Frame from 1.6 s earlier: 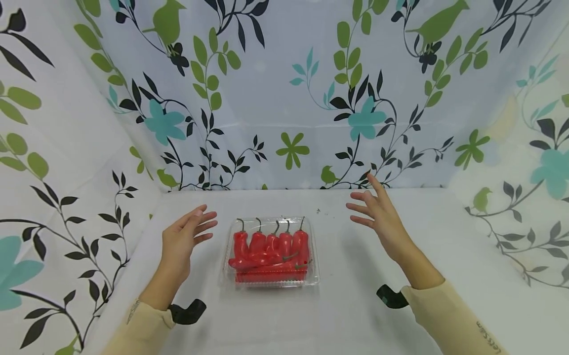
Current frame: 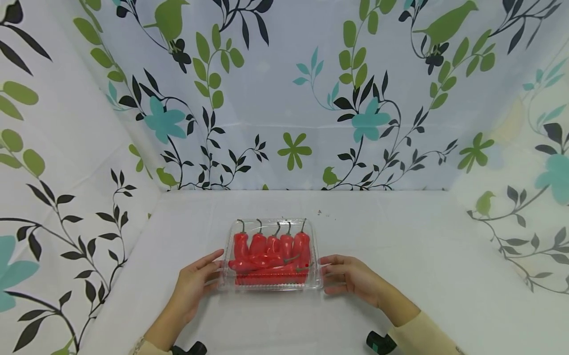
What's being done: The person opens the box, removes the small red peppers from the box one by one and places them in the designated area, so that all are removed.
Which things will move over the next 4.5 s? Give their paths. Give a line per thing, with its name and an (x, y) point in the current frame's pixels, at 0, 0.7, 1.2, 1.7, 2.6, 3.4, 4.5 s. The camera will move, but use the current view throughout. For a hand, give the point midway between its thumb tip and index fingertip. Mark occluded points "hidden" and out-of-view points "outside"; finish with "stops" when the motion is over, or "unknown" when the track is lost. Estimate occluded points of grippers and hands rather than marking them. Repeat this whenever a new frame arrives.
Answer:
left hand: (216, 256) (216, 262) (215, 266) stops
right hand: (317, 263) (314, 274) (314, 275) (312, 273) stops

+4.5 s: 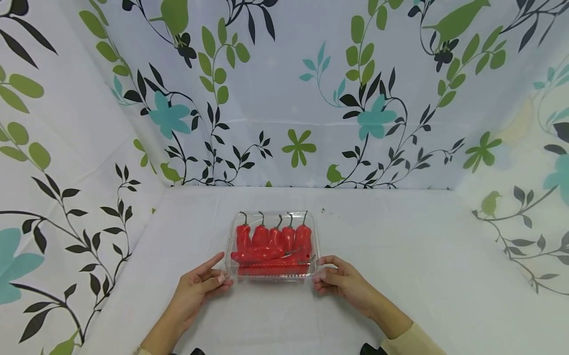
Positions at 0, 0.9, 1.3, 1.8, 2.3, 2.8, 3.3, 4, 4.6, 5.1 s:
right hand: (313, 268) (312, 268) (311, 268) (315, 259) (317, 243) (309, 234) (297, 235) (286, 254) (283, 263) (283, 266)

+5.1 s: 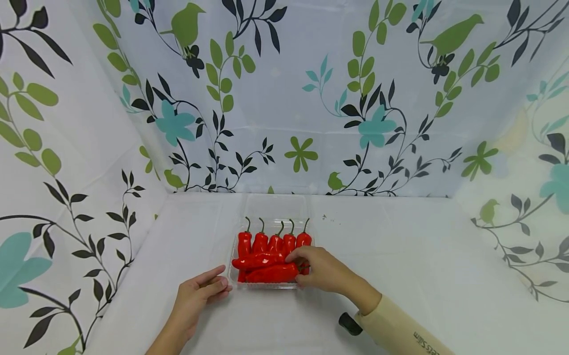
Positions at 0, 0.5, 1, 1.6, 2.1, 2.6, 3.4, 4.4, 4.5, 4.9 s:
small red pepper: (273, 274) (273, 274) (273, 273) (277, 264) (286, 253) (301, 247) (339, 240) (371, 236) (372, 237) (384, 243)
right hand: (286, 271) (286, 271) (285, 269) (289, 254) (299, 240) (314, 225) (340, 213) (366, 212) (368, 214) (378, 217)

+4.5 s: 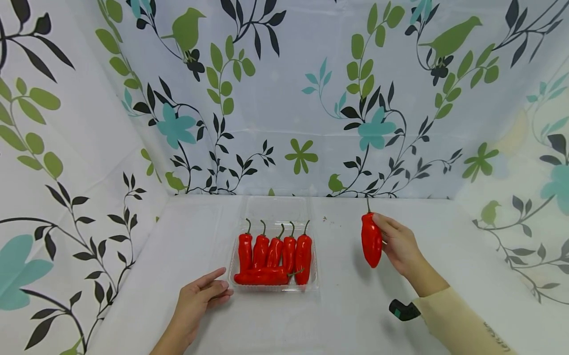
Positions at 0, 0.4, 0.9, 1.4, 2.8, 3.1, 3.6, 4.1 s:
small red pepper: (372, 239) (386, 245) (393, 250) (393, 251) (401, 255) (399, 255) stops
right hand: (368, 215) (378, 219) (386, 225) (386, 229) (397, 236) (398, 235) (398, 223) (359, 224)

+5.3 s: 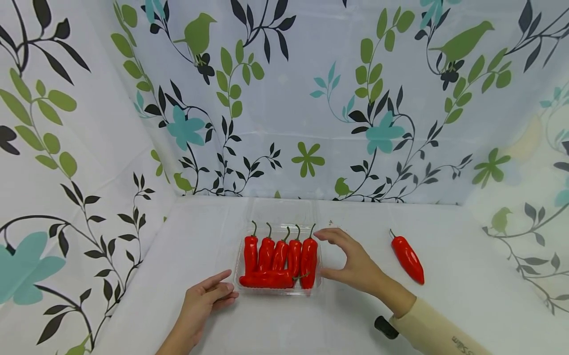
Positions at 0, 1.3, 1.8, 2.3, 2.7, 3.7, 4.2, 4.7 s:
small red pepper: (267, 280) (267, 280) (266, 280) (266, 280) (266, 277) (280, 253) (289, 241) (299, 233)
right hand: (310, 253) (283, 275) (280, 277) (279, 277) (278, 275) (288, 250) (302, 234) (314, 224)

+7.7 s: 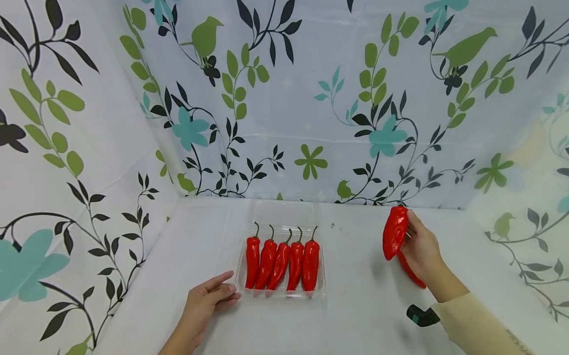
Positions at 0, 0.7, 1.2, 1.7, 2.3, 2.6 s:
small red pepper: (395, 232) (411, 235) (424, 243) (428, 251) (428, 257) (425, 261)
right hand: (400, 210) (413, 213) (420, 219) (429, 232) (429, 237) (424, 239)

